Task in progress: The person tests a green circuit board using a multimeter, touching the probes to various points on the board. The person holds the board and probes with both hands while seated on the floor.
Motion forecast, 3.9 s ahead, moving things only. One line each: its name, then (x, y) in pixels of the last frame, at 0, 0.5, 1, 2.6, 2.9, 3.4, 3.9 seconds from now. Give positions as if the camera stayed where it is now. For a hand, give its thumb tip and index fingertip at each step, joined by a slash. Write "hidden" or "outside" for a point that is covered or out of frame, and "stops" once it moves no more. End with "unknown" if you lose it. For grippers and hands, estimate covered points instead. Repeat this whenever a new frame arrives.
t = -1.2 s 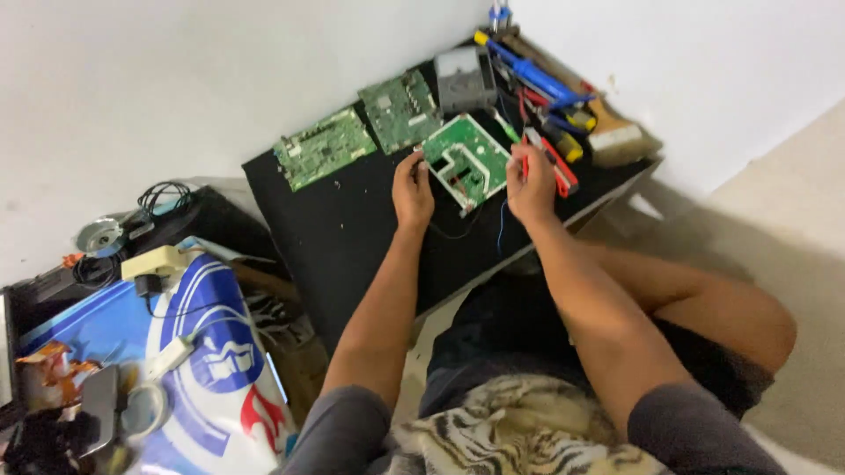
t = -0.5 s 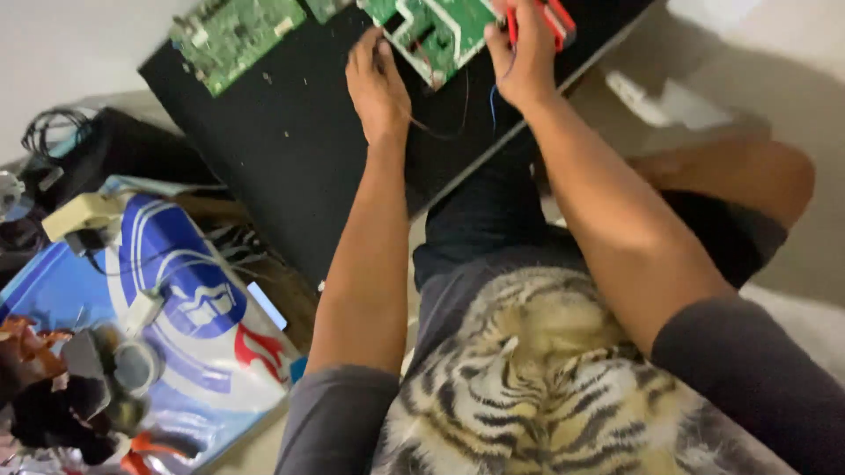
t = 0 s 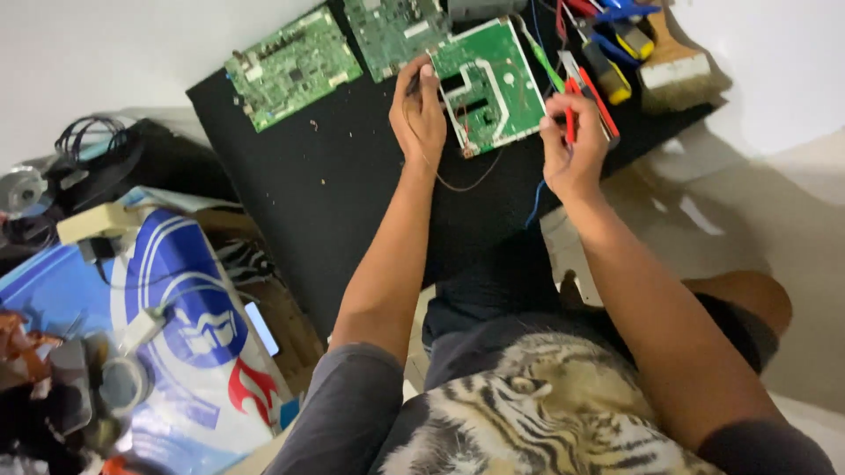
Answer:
red multimeter probe: (570, 116) (562, 104) (563, 100) (501, 130) (503, 135) stops
left hand: (427, 76)/(428, 60) (427, 70)/(428, 52) (439, 79)/(445, 78) unknown
right hand: (547, 118)/(555, 101) (546, 101)/(554, 87) (558, 100)/(557, 81) (493, 124)/(488, 122) (496, 133)/(488, 125) (501, 131)/(490, 130) (502, 132)/(495, 129)

